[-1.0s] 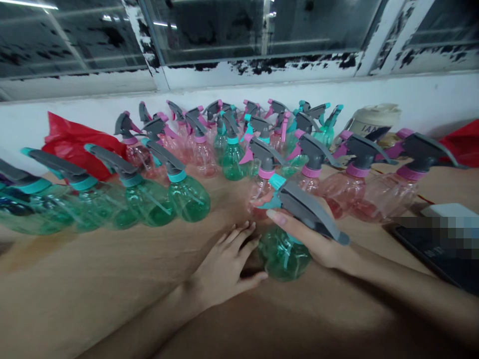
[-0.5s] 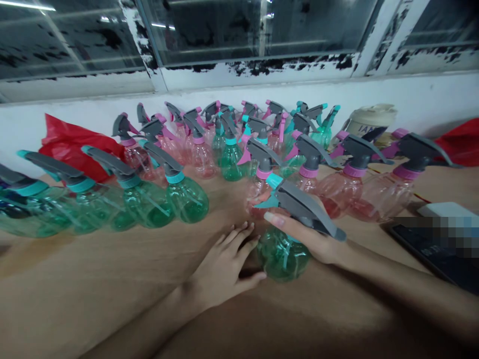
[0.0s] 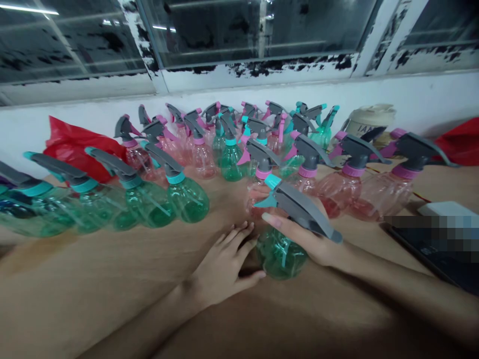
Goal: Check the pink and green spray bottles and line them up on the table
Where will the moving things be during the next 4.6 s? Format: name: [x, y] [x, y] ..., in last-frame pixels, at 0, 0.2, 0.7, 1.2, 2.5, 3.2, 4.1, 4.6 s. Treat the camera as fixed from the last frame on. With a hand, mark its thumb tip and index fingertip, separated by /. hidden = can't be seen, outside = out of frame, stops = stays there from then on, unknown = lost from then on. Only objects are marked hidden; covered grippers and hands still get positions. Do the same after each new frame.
green spray bottle: [286, 237] [285, 236] [288, 239] [277, 240] [223, 194] [222, 186] stops
pink spray bottle: [260, 183] [260, 183] [260, 183] [260, 183] [260, 183] [260, 188] [281, 240] [311, 251]
left hand: [263, 277]/[257, 239] [263, 275]/[257, 238] [262, 277]/[258, 239] [275, 289]/[259, 228] [174, 276]/[170, 237] [225, 248]/[226, 227] [286, 270]/[263, 218] [318, 289]/[292, 228]
right hand: [264, 220]/[255, 199] [264, 218]/[255, 204] [265, 223]/[259, 209] [262, 238]/[247, 204] [209, 200]/[230, 178] [270, 193]/[276, 185] [282, 256]/[290, 227] [297, 236]/[279, 187]

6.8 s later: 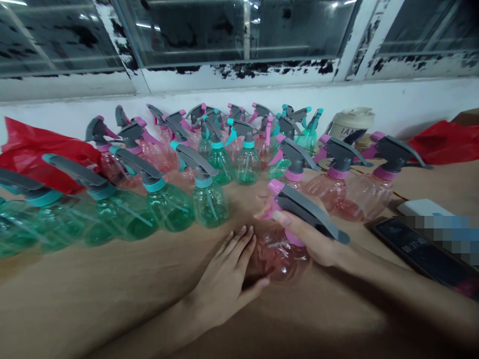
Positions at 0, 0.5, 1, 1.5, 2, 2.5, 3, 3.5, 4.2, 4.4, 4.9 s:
right hand: [269, 216]/[265, 218] [268, 219]/[260, 208] [268, 220]/[258, 205] [268, 216]/[266, 218] [267, 221]/[263, 212] [268, 220]/[264, 215] [267, 220]/[262, 210] [268, 217]/[273, 216] [268, 217]/[271, 222] [270, 216]/[262, 213] [268, 218]/[265, 212]

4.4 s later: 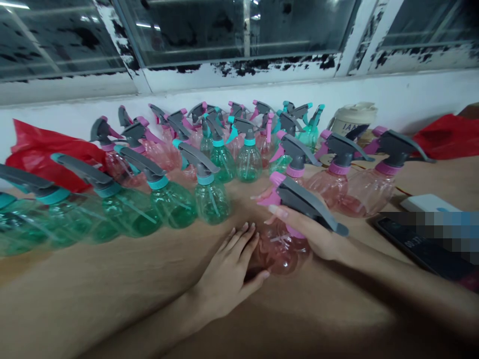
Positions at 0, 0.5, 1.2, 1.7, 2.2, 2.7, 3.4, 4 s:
pink spray bottle: [290, 235] [289, 236] [289, 236] [291, 238] [287, 238] [278, 228] [268, 217] [249, 192]
right hand: [271, 211]/[263, 208] [269, 212]/[266, 207] [269, 213]/[271, 212] [273, 211]/[270, 216] [271, 220]/[265, 214] unknown

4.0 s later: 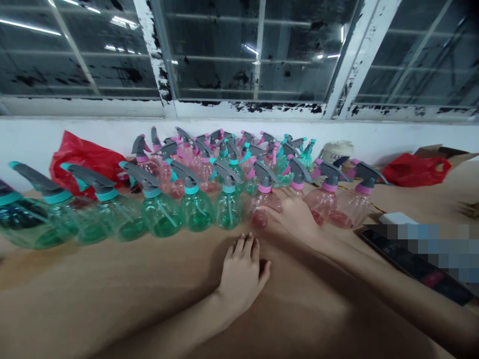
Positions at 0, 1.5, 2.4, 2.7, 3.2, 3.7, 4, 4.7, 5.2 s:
pink spray bottle: [295, 190] [306, 209] [330, 252] [319, 244] [308, 225] stops
left hand: [264, 261]/[256, 241] [275, 259]/[276, 237] [325, 288]/[307, 238] [301, 288]/[290, 234] [284, 278]/[274, 244] stops
right hand: [260, 204]/[267, 191] [298, 216]/[309, 206] [320, 235]/[315, 228] [309, 220]/[302, 213] [290, 206]/[282, 206] [294, 209]/[289, 209] [292, 213]/[290, 209] [291, 212]/[289, 209] [292, 209]/[294, 217]

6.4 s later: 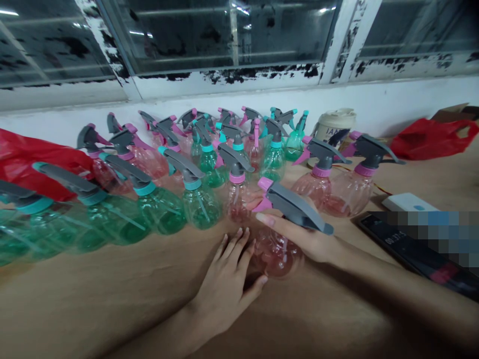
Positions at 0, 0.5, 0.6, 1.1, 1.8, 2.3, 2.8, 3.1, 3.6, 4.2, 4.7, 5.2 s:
pink spray bottle: [281, 239] [284, 241] [282, 237] [282, 238] [282, 239] [283, 237] [283, 238] [282, 238] [285, 240] [289, 242] [291, 242] [282, 200]
right hand: [259, 220]/[256, 209] [261, 212]/[264, 219] [261, 214]/[260, 213] [261, 217]/[258, 208] [261, 217]/[259, 211] [263, 212]/[262, 213] [262, 214]/[258, 209] [262, 216]/[257, 209] [266, 210]/[269, 221] [268, 234]/[278, 233] [284, 257]/[286, 214] [275, 202]/[286, 186]

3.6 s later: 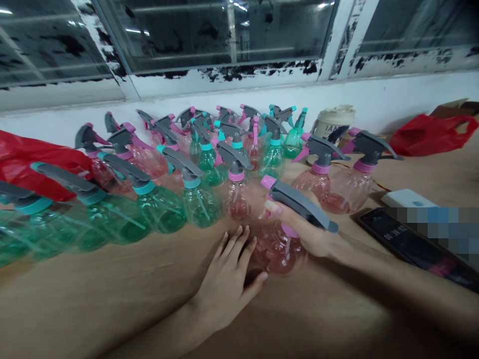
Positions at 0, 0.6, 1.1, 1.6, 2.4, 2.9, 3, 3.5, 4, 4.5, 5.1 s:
pink spray bottle: [284, 236] [288, 238] [290, 239] [281, 198] [277, 183] stops
pink spray bottle: [315, 181] [315, 181] [315, 181] [315, 181] [317, 181] [311, 179] [310, 179] [324, 200] [279, 257] [254, 266] [264, 260]
left hand: [264, 275]/[257, 245] [264, 275]/[255, 243] [263, 273]/[255, 241] [262, 270]/[254, 241] [260, 270]/[255, 240] [260, 269]/[256, 240] [260, 269]/[256, 240] [260, 267]/[258, 240] [282, 295]/[262, 233] [270, 299]/[253, 240] [267, 310]/[256, 238]
right hand: [265, 207]/[269, 218] [267, 231]/[277, 230] [284, 254]/[286, 211] [274, 199]/[285, 183] [309, 196]/[307, 184] [313, 180]/[324, 164] [308, 177]/[320, 165] [315, 204]/[330, 183] [273, 281]/[282, 237] [241, 288]/[239, 236] [242, 245]/[231, 234]

